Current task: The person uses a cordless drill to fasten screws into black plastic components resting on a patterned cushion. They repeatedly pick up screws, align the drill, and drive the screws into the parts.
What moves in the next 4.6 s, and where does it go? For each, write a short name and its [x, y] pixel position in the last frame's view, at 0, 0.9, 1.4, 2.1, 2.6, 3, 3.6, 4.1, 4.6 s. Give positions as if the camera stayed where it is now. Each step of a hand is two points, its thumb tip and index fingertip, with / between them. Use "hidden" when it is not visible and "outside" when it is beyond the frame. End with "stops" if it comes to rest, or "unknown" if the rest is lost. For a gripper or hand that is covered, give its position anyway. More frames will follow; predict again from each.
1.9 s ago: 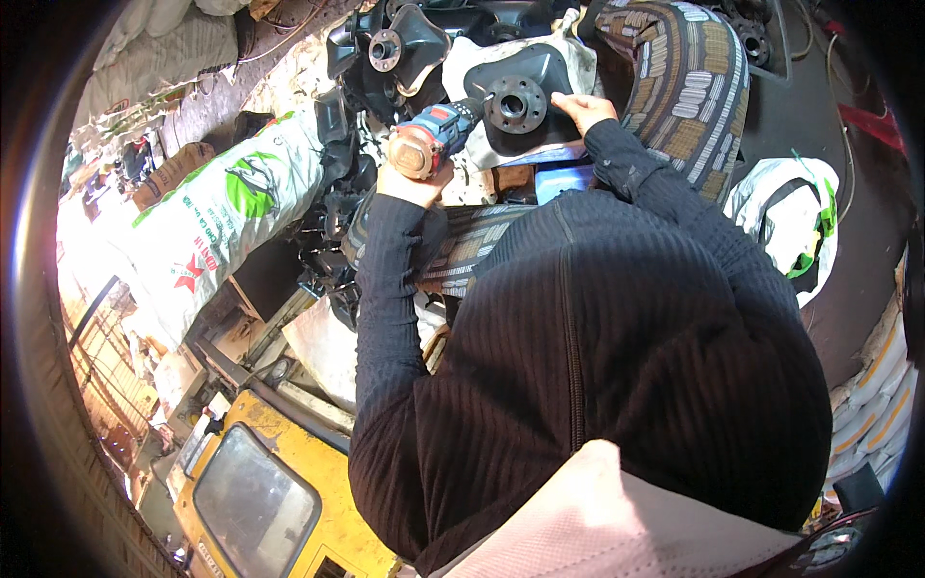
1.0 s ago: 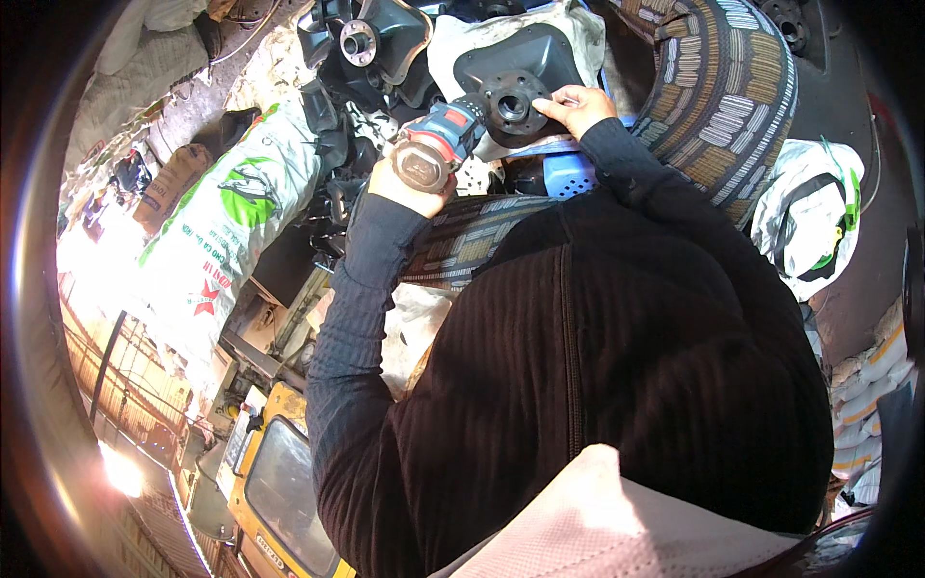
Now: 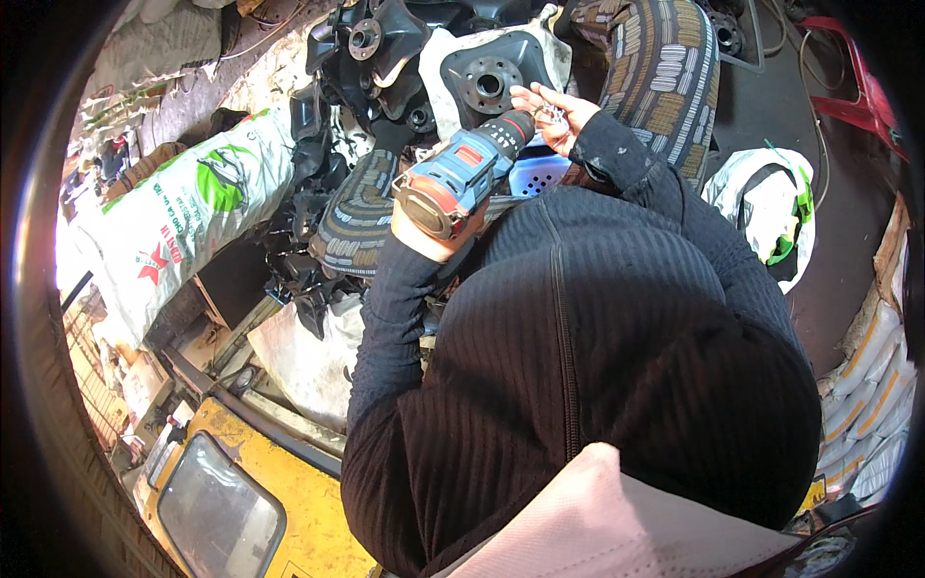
blue and red cordless drill: [460, 173] [466, 171] [442, 150] [451, 109] [473, 87] [463, 107] [461, 129] [454, 158] [435, 178]
left hand: [480, 197]/[475, 169] [483, 203]/[469, 153] [459, 186]/[437, 144] [452, 146]/[440, 122] [454, 117]/[456, 94] [462, 143]/[451, 122] [471, 160]/[452, 124] [487, 194]/[473, 153] [461, 205]/[444, 174]
right hand: [542, 87]/[530, 89] [530, 87]/[514, 94] [540, 100]/[530, 100] [507, 95]/[513, 103] [508, 92]/[515, 101] [508, 91]/[516, 100] [507, 96]/[517, 107] [540, 78]/[520, 74] [515, 90]/[503, 80]

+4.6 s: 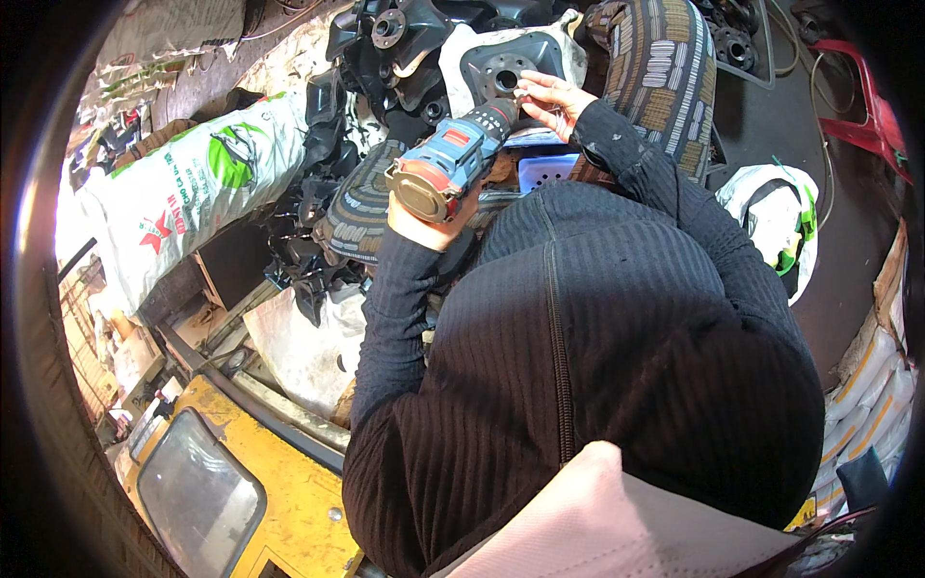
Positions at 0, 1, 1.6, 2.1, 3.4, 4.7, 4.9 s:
blue and red cordless drill: [448, 162] [441, 131] [461, 120] [442, 128] [443, 117] [476, 73] [471, 79]
left hand: [472, 191]/[458, 159] [455, 166]/[429, 138] [461, 162]/[453, 129] [467, 169]/[444, 132] [461, 158]/[448, 120] [477, 117]/[472, 91] [478, 122]/[466, 95]
right hand: [532, 87]/[521, 77] [534, 91]/[536, 95] [527, 102]/[534, 107] [555, 83]/[544, 85] [549, 90]/[543, 93] [519, 98]/[522, 101] [524, 90]/[535, 95]

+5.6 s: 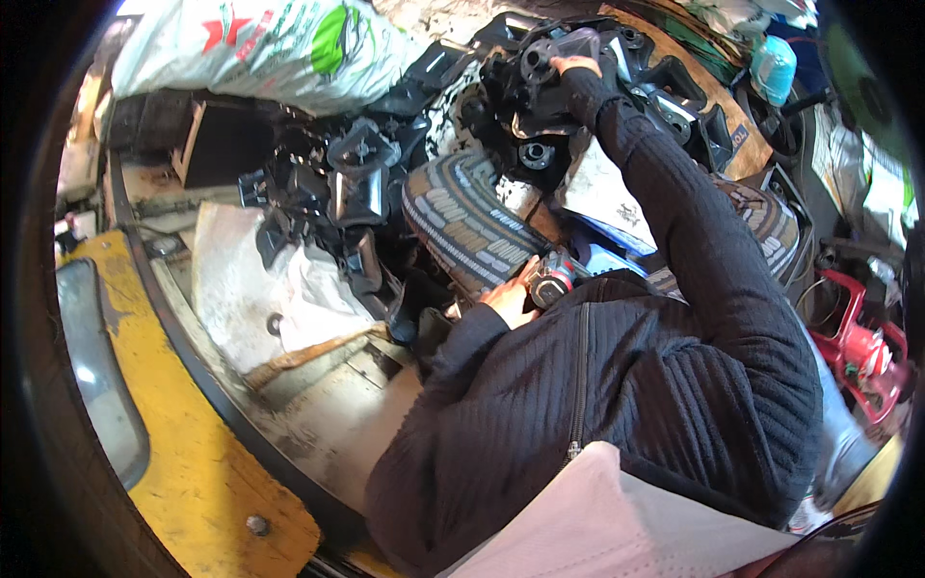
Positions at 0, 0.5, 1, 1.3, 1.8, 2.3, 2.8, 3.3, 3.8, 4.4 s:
blue and red cordless drill: [551, 280] [571, 274] [571, 274] [571, 274] [571, 274] [571, 274] [557, 264] [537, 247] [564, 200] [636, 224]
black plastic housing with round flange: [559, 65] [578, 83] hidden hidden hidden hidden hidden hidden hidden hidden
black plastic housing: [361, 260] [358, 263] [373, 255] [368, 278] [643, 178] [632, 182] stops
round flange with holes: hidden hidden hidden hidden [781, 259] [770, 247] [654, 180] [637, 182] stops
left hand: [542, 311]/[533, 256] [407, 265]/[383, 258] [358, 259]/[348, 265] [321, 239]/[318, 245] [621, 177]/[619, 165] [550, 233]/[559, 215] [546, 290]/[534, 255] [540, 279]/[523, 251] [571, 239]/[568, 216] [623, 260]/[641, 226]
right hand: [550, 60]/[558, 67] [619, 98]/[605, 98] [722, 231]/[714, 210] [706, 228]/[698, 216] [787, 258]/[784, 258] [764, 249]/[766, 253] [660, 199]/[661, 191] [642, 198]/[645, 194] [665, 187]/[657, 174] [685, 197]/[671, 182]

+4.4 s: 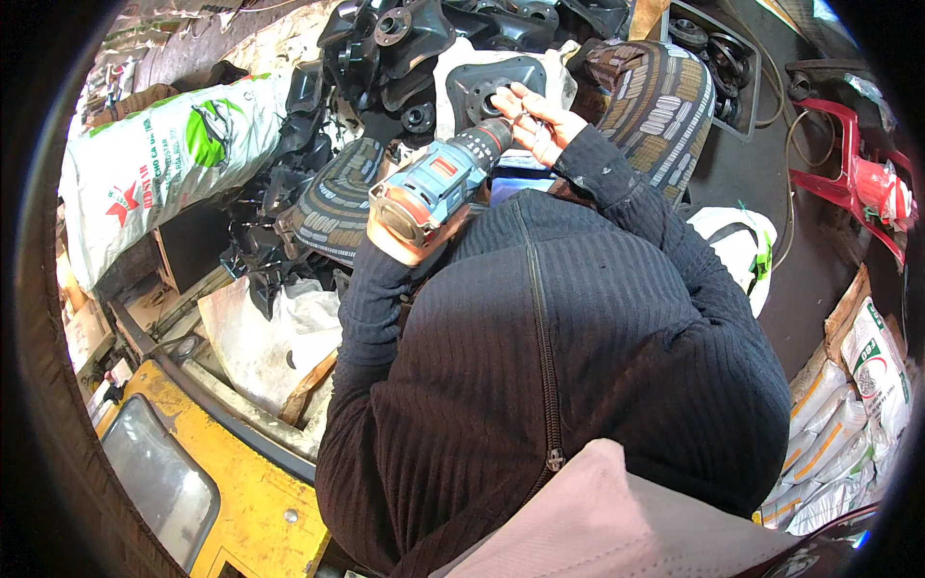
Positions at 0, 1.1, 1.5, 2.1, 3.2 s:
blue and red cordless drill: [438, 179] [415, 132] [416, 112] [410, 93] [420, 101]
left hand: [461, 212]/[457, 172] [436, 163]/[405, 126] [436, 140]/[413, 101] [426, 123]/[415, 114] [430, 133]/[421, 98]
right hand: [532, 98]/[514, 89] [526, 104]/[532, 113] [505, 97]/[508, 105] [495, 89]/[496, 99] [502, 111]/[510, 120]

